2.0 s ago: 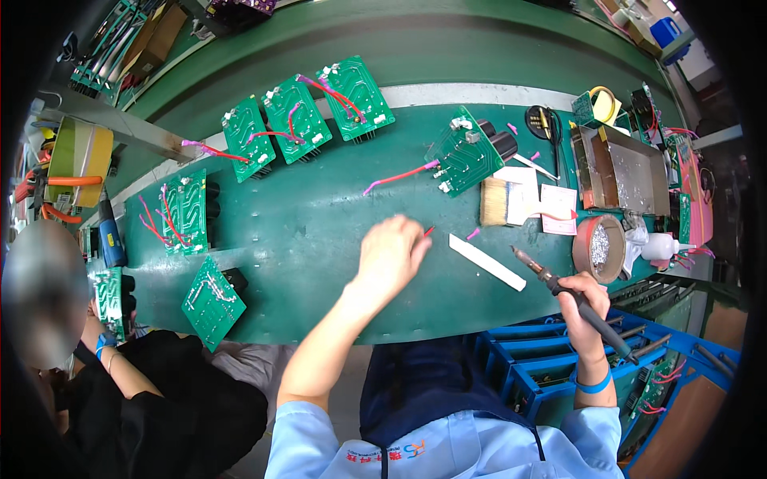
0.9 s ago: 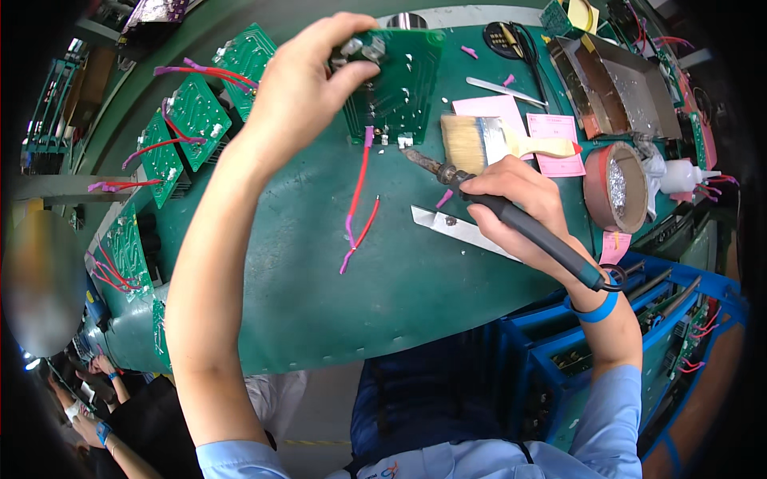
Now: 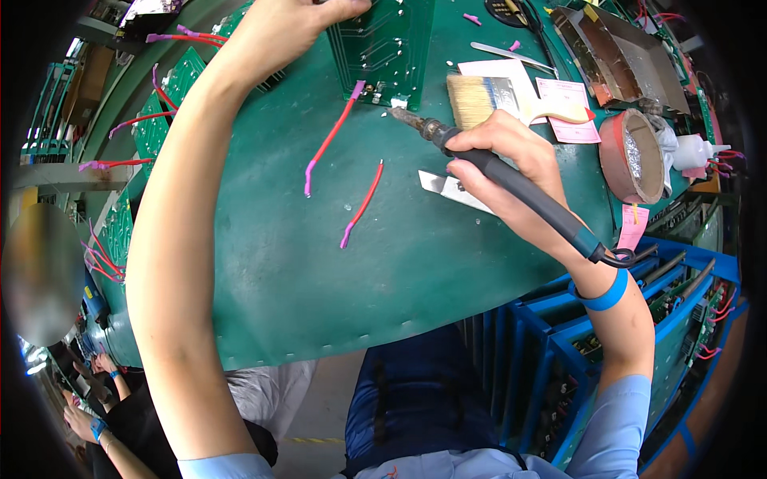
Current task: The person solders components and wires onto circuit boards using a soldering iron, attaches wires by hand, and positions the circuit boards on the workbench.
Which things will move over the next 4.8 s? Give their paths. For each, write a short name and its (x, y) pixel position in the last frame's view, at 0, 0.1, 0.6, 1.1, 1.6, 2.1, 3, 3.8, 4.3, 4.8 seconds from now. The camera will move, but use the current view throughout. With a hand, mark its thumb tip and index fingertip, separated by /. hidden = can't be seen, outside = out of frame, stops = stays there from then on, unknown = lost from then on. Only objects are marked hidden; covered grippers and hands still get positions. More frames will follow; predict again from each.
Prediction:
soldering iron: (494, 170) (498, 165) (682, 141) (531, 162) (466, 158) (447, 168) (460, 160) (463, 148) (460, 151) (456, 157)
green circuit board with capacitors and red wire: (383, 48) (384, 44) (388, 32) (393, 33) (394, 36) (385, 38) stops
long silver solder wire: hidden hidden hidden hidden hidden hidden hidden hidden (145, 283) (164, 188)
left hand: (361, 9)/outside outside outside outside (380, 6)/outside (352, 21)/outside (364, 199)/(351, 193) (153, 290)/(154, 290) (213, 373)/(214, 366) (306, 297)/(294, 280)
right hand: (457, 169)/(456, 146) (462, 167)/(462, 144) (678, 139)/(683, 137) (518, 180)/(511, 148) (450, 167)/(438, 142) (436, 176)/(425, 156) (455, 168)/(440, 144) (456, 159)/(442, 139) (452, 161)/(439, 140) (450, 167)/(436, 146)

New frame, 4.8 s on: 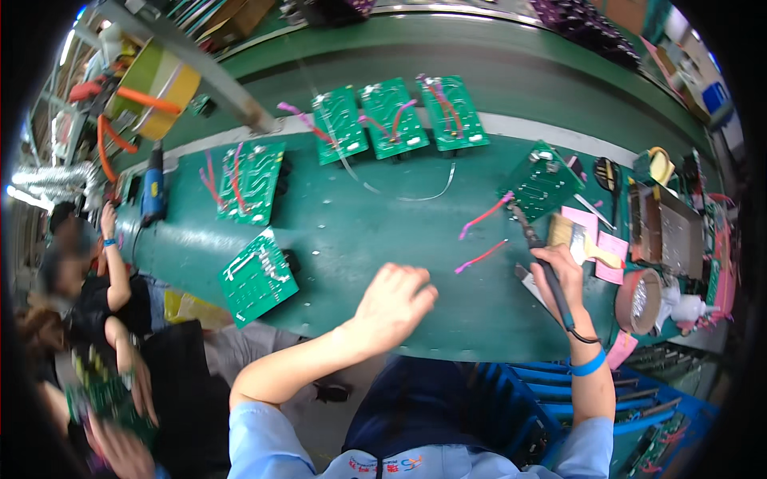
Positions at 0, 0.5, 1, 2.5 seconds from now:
long silver solder wire: (354, 177) (338, 161) (375, 177) (391, 184)
left hand: (422, 306)/(427, 292) (443, 205)/(440, 201) (489, 249)/(492, 240) (493, 209)/(496, 205)

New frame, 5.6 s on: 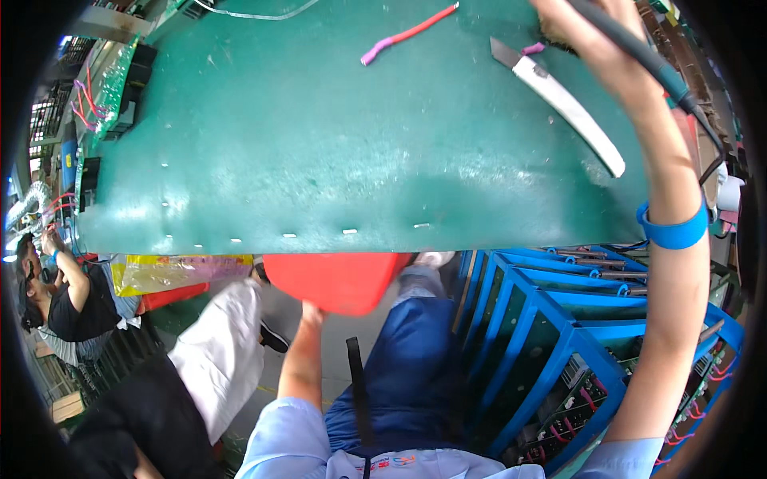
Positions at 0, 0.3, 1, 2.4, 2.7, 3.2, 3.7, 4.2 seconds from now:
soldering iron: (611, 30) (554, 5) (567, 26) (553, 21) (551, 21) (554, 32) stops
long silver solder wire: (240, 14) (240, 14) (240, 14) (240, 14) outside outside outside outside
red plastic stool: (333, 278) (330, 296) (291, 331) hidden hidden hidden hidden hidden
left hand: (315, 283)/(324, 277) (269, 308)/(256, 307) (300, 273)/(289, 269) (297, 54)/(290, 49) (336, 9)/(331, 6) outside outside outside
right hand: outside (534, 8)/outside (548, 35)/(540, 12) (529, 18)/(525, 3) (530, 24)/(526, 7) stops

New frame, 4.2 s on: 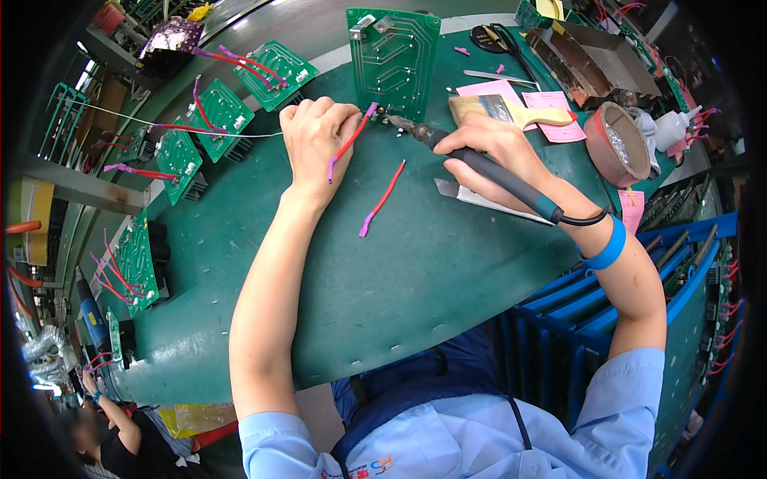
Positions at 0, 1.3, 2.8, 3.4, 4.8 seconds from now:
long silver solder wire: (210, 132) (213, 134) (209, 132) (208, 130) (186, 131)

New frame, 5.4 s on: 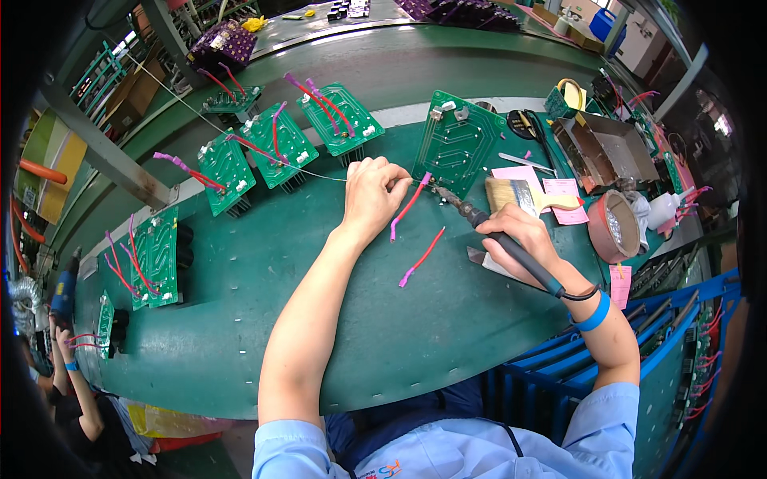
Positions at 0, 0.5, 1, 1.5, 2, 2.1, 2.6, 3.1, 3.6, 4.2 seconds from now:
long silver solder wire: (254, 147) (259, 149) (263, 149) (263, 148) (260, 150) (259, 151) (257, 151) (252, 148) (228, 188) (234, 185)
left hand: (407, 182)/(403, 181) (409, 187)/(404, 188) (403, 185)/(398, 185) (411, 186)/(408, 185) (413, 185)/(412, 182) (414, 185)/(413, 182) (413, 180)/(412, 178) (409, 178)/(406, 176) (365, 219)/(361, 211) (424, 115)/(411, 82)

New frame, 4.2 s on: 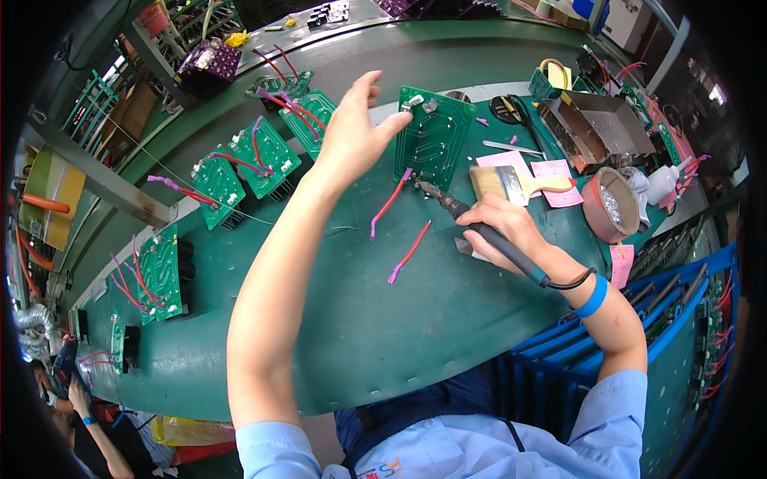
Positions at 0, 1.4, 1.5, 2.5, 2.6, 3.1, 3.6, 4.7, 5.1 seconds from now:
soldering iron: (482, 229) (468, 246) (467, 246) (459, 254) (461, 254) (458, 253) (457, 253) (466, 248) (468, 248)
green circuit board with capacitors and red wire: (434, 137) (431, 159) (430, 160) (428, 167) (428, 164) (438, 164) (453, 168) (437, 146) (438, 144)
left hand: (397, 112)/(381, 81) (404, 158)/(412, 138) (403, 159)/(412, 140) (392, 168)/(402, 153) (392, 166)/(404, 149) (402, 163)/(416, 148) (418, 163)/(435, 150) (420, 127)/(426, 101) (423, 123)/(431, 96)
right hand: (473, 236)/(466, 223) (463, 253)/(461, 243) (462, 254)/(460, 245) (457, 262)/(452, 253) (456, 260)/(451, 252) (458, 262)/(456, 254) (456, 264)/(459, 257) (458, 254)/(457, 242) (460, 250)/(458, 238)

